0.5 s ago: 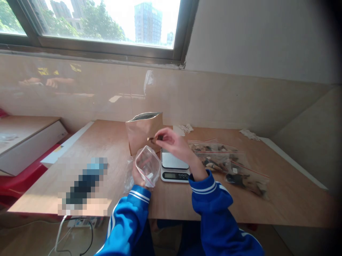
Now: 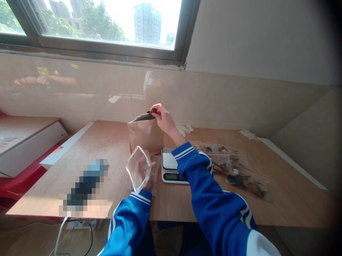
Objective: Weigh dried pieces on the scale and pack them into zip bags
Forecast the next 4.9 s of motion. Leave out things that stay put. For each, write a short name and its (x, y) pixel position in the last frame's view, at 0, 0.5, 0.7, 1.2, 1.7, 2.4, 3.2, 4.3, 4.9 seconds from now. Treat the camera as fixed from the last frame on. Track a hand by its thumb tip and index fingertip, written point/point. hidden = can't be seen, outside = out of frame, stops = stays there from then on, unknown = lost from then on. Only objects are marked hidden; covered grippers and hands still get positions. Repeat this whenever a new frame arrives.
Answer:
clear zip bag with red seal: (140, 169) (146, 169) (149, 169) (156, 162) (171, 168) (157, 162) (142, 178) (141, 181) (141, 181)
clear zip bag with red seal: (220, 165) (220, 165) (220, 165) (220, 165) (220, 165) (220, 165) (220, 165) (234, 167) hidden
right hand: (153, 113)/(150, 111) (154, 117)/(148, 118) (153, 120)/(147, 114) (159, 148)/(159, 145) (176, 146)/(170, 149) (171, 146)/(168, 144) (156, 171)/(160, 166) (230, 165)/(226, 159) (172, 175)/(173, 175)

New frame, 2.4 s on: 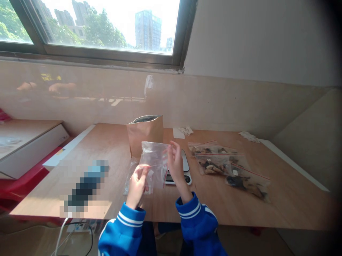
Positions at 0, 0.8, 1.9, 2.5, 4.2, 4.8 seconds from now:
clear zip bag with red seal: (156, 162) (141, 178) (140, 181) (140, 181) (140, 181) hidden
clear zip bag with red seal: (214, 166) (214, 166) (227, 165) hidden (156, 174) (151, 172)
left hand: (150, 168)/(150, 169) (132, 170)/(133, 173) (146, 173)/(145, 165) unknown
right hand: (170, 147)/(168, 146) (156, 173)/(159, 168) (228, 166)/(224, 161) (171, 175)/(172, 176) (173, 166)/(178, 174) (148, 180)/(145, 170)

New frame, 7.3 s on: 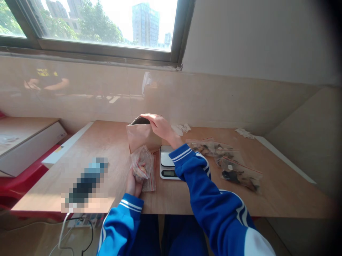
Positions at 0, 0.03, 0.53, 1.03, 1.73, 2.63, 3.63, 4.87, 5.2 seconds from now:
clear zip bag with red seal: (141, 163) (141, 163) (142, 163) (146, 163) (142, 161) (143, 155) (141, 154) (146, 161) (145, 162)
left hand: (136, 164)/(140, 158) (136, 164)/(140, 158) (135, 167)/(141, 160) (143, 169)/(142, 159) (142, 166)/(143, 162) (145, 166)/(143, 160) (144, 168)/(140, 162) (140, 167)/(142, 168) (140, 167)/(140, 169)
right hand: (151, 121)/(139, 117) (151, 121)/(139, 116) (156, 143)/(148, 146) (151, 169)/(148, 169) unknown

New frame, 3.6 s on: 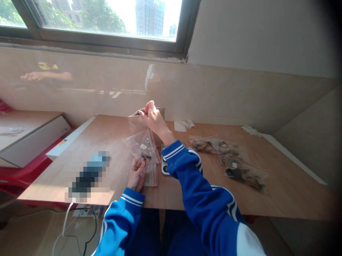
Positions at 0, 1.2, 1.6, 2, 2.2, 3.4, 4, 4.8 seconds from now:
clear zip bag with red seal: (143, 149) (149, 154) (148, 156) (150, 160) (149, 161) (140, 163) (149, 170) (160, 169)
left hand: (145, 163)/(142, 156) (142, 162)/(143, 162) (142, 162)/(141, 163) (147, 163)/(144, 163) (145, 164)/(141, 168) (134, 163)/(136, 167) (144, 170)/(145, 172) (143, 171)/(143, 176)
right hand: (140, 111)/(141, 111) (149, 167)/(143, 156) (146, 167)/(143, 161) (147, 167)/(145, 164) (143, 169)/(144, 165) (147, 109)/(145, 112) (155, 151)/(160, 145) (164, 184)/(163, 173)

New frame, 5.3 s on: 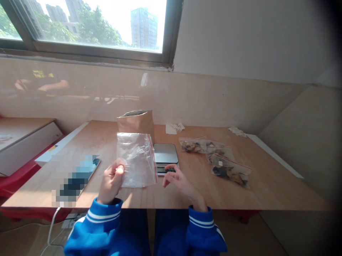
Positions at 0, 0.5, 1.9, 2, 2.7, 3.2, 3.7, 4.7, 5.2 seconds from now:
clear zip bag with red seal: (136, 160) (132, 167) (129, 168) (129, 168) (129, 168) (129, 168) (129, 168) (129, 168) hidden
clear zip bag of dried slices: (193, 145) (193, 145) (196, 144) (199, 142) (162, 171) (150, 172) (150, 174) (144, 167) (139, 165)
left hand: (125, 166)/(122, 175) (122, 172)/(119, 169) (141, 174)/(137, 162) (140, 174)/(136, 163) (159, 171)/(154, 180) (148, 164)/(148, 172) (152, 167)/(149, 176) (137, 162)/(147, 158) (131, 162)/(134, 157)
right hand: (165, 175)/(166, 172) (197, 169)/(194, 170) (196, 148)/(198, 144) (199, 148)/(203, 144) (171, 159)/(163, 163) (147, 169)/(150, 177) (147, 169)/(151, 179) (160, 160)/(163, 170) (139, 159)/(138, 157)

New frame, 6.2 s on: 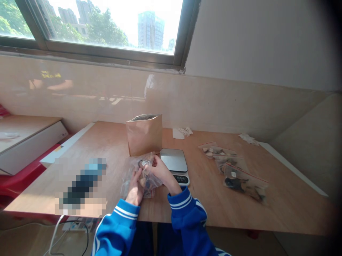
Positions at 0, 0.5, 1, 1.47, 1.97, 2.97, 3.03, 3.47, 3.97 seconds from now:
clear zip bag of dried slices: (140, 176) (140, 175) (140, 173) (141, 172) (141, 172) (141, 172) (141, 172) (144, 169) (144, 167)
bunch of brown dried slices: (145, 164) (152, 161) (157, 160) (159, 109) (156, 119) (148, 118) hidden hidden hidden
right hand: (143, 167)/(148, 160) (146, 166)/(150, 155) (150, 161)/(156, 156) (156, 113)/(157, 104) (154, 122)/(151, 115) (146, 119)/(144, 116) (145, 119)/(144, 114) (150, 118)/(145, 113) (154, 160)/(151, 159)

